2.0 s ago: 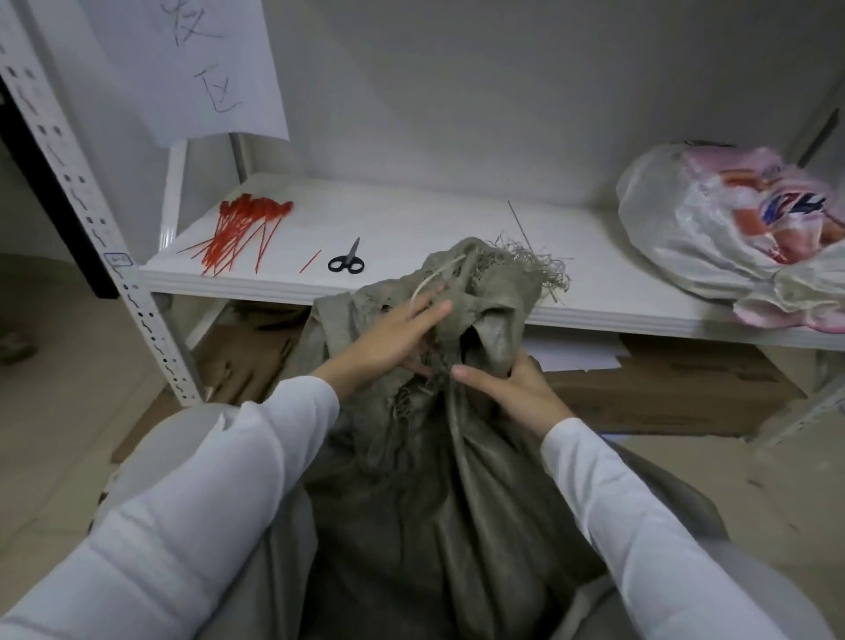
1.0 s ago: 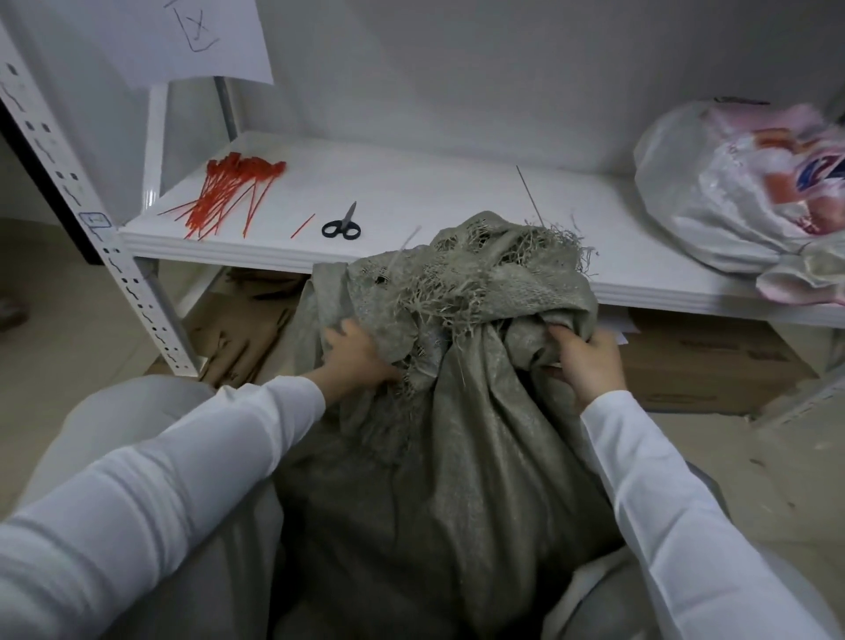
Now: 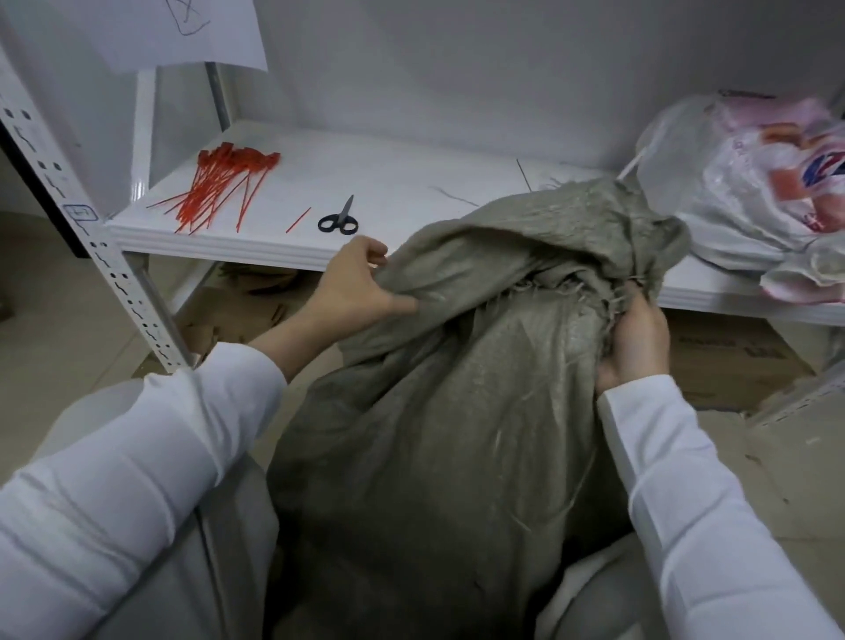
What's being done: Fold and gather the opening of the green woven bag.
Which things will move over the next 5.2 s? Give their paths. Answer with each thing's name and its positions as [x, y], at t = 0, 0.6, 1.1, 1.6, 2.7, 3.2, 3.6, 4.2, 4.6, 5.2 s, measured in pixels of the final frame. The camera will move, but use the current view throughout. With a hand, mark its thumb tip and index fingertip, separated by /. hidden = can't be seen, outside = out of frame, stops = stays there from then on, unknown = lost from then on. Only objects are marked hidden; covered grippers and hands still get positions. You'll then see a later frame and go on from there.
green woven bag: [469, 416] [471, 398] [473, 389] [464, 397] [457, 409] [476, 403] [475, 403] [477, 409] [459, 424] [474, 418]
left hand: [427, 306]/[388, 252] [413, 242]/[428, 244] [440, 256]/[452, 279] [424, 244]/[444, 248] [460, 259]/[447, 255] [533, 331]/[524, 313] [477, 282]/[504, 276] [503, 310]/[515, 296] [479, 290]/[511, 300] [493, 300]/[484, 302]
right hand: [603, 275]/[596, 267] [572, 288]/[574, 310] [613, 306]/[596, 259] [586, 308]/[604, 307] [536, 304]/[557, 272] [596, 246]/[543, 245] [569, 275]/[561, 300] [559, 265]/[584, 213] [447, 360]/[456, 327] [522, 301]/[567, 289]

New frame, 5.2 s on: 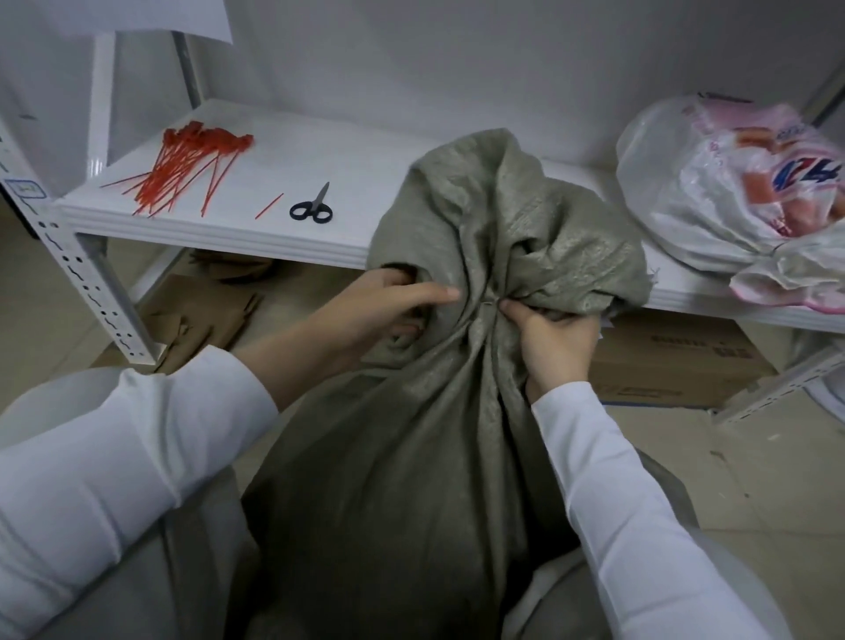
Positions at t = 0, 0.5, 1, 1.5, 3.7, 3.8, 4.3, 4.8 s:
green woven bag: [442, 416] [434, 430] [445, 429] [440, 429] [421, 447] [426, 438] [431, 447] [437, 449]
left hand: [462, 294]/[455, 297] [497, 358]/[488, 303] [478, 353]/[482, 332] [454, 300]/[442, 309] [412, 273]/[459, 295] [423, 262]/[473, 275] [437, 274]/[457, 285] [456, 357]/[426, 374]
right hand: [495, 296]/[541, 285] [472, 278]/[458, 259] [525, 280]/[554, 255] [516, 313]/[528, 318] [445, 354]/[467, 310] [464, 336]/[500, 304] [445, 355]/[462, 332] [470, 334]/[495, 335]

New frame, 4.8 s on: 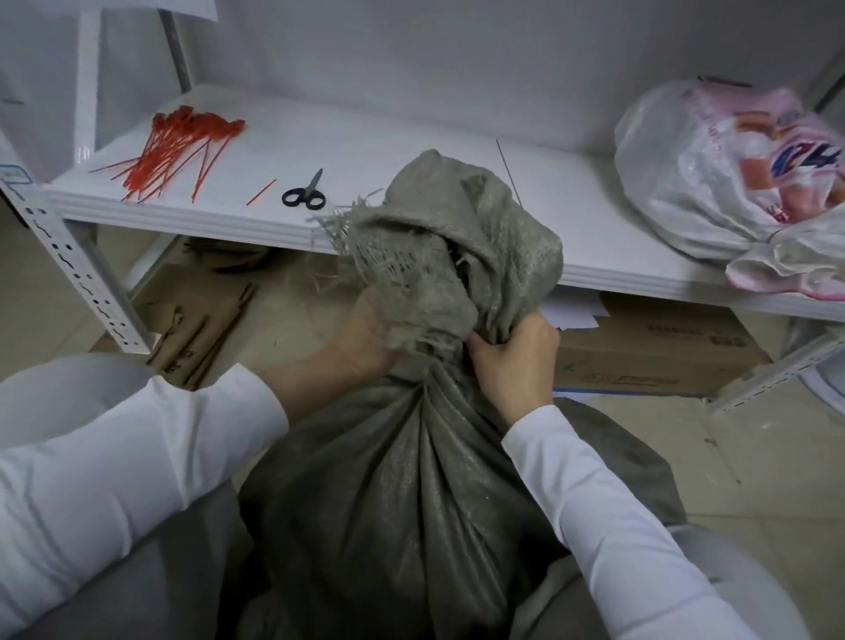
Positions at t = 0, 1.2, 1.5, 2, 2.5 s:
green woven bag: [429, 435] [434, 449] [433, 448] [432, 457] [425, 462]
left hand: [448, 343]/[419, 360] [423, 309]/[443, 303] [440, 302]/[458, 294] [435, 342]/[429, 331] [450, 342]/[428, 322]
right hand: [463, 321]/[489, 322] [430, 360]/[455, 327] [438, 399]/[446, 375] [451, 386]/[456, 385] [425, 392]/[437, 372]

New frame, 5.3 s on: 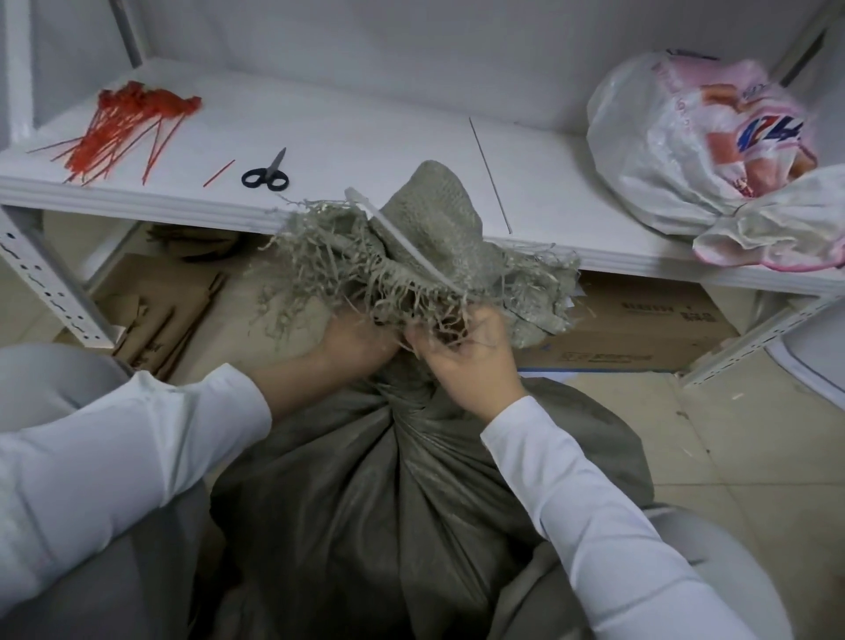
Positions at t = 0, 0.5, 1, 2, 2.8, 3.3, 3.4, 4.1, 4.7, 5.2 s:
green woven bag: [409, 449] [411, 450] [407, 450] [409, 460] [409, 456] [414, 456] [413, 457] [407, 451] [394, 459] [404, 458]
left hand: [396, 329]/[401, 324] [373, 314]/[377, 318] [360, 331]/[361, 341] [448, 386]/[436, 334] [420, 321]/[416, 296] [407, 309]/[415, 300] [399, 316]/[409, 302] [396, 308]/[394, 317] [375, 319]/[374, 317] [349, 318]/[352, 310]
right hand: [403, 321]/[414, 329] [434, 312]/[456, 291] [432, 308]/[449, 282] [420, 326]/[427, 307] [418, 308]/[413, 299] [403, 355]/[426, 316] [395, 366]/[409, 325] [415, 338]/[426, 340] [353, 379]/[381, 346] [391, 359]/[413, 328]

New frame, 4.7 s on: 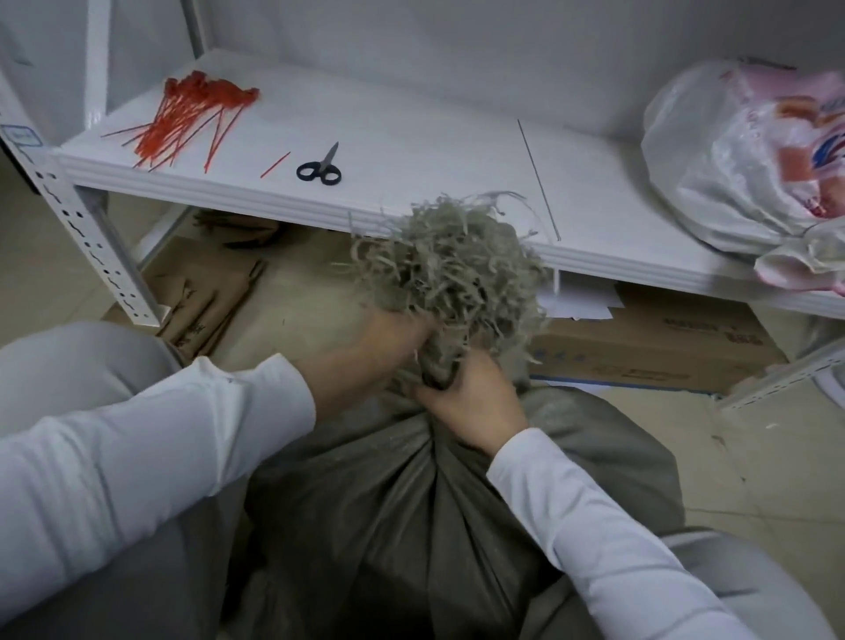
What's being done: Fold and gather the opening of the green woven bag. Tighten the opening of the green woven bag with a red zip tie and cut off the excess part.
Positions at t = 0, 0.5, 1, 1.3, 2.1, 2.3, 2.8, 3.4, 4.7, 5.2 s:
green woven bag: [436, 462] [444, 461] [435, 464] [430, 465] [430, 451] [428, 447] [411, 445] [384, 395] [361, 365] [362, 366]
left hand: [426, 319]/[422, 318] [397, 317]/[399, 309] [482, 354]/[466, 329] [445, 290]/[420, 279] [439, 282]/[433, 274] [438, 290]/[445, 278] [432, 284]/[437, 273] [358, 214]/[338, 190] [207, 157]/[212, 153] [221, 162]/[210, 154]
right hand: [401, 378]/[428, 347] [441, 362]/[460, 331] [458, 330]/[462, 342] [406, 346]/[436, 335] [435, 337]/[452, 292] [419, 336]/[461, 248] [415, 292]/[427, 262] [381, 258]/[387, 251] [344, 261]/[353, 248] [342, 260]/[354, 249]

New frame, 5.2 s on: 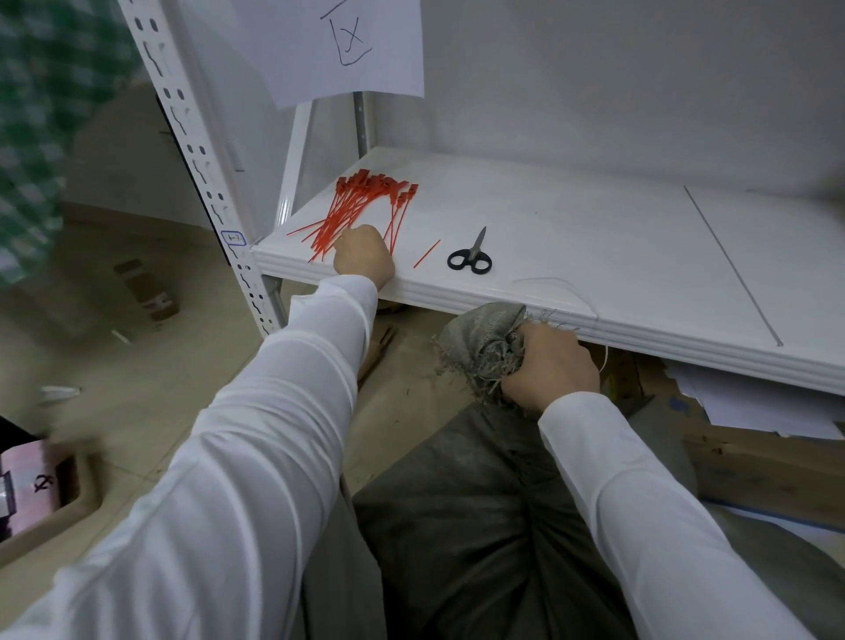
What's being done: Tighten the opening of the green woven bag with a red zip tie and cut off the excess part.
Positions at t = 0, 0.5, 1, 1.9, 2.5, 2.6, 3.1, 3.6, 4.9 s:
green woven bag: [515, 495] [517, 498] [525, 510] outside [593, 634] [591, 632] [596, 623] [601, 634] [582, 616]
red zip tie: hidden [369, 188] [465, 194] [539, 462] [531, 476] [525, 475] hidden hidden hidden
left hand: [379, 254]/[370, 247] [372, 235]/[377, 237] [415, 254]/[414, 258] [524, 465]/[518, 477] [510, 467]/[531, 482] [517, 464]/[548, 479] [645, 516]/[595, 474] [675, 508]/[638, 476] [639, 475]/[609, 452]
right hand: [498, 364]/[509, 350] [502, 366]/[510, 348] [514, 371]/[526, 355] [650, 440]/[683, 382] [662, 445]/[694, 379] [660, 442]/[693, 379] [657, 436]/[689, 378] [649, 436]/[694, 385] [737, 487]/[719, 470]

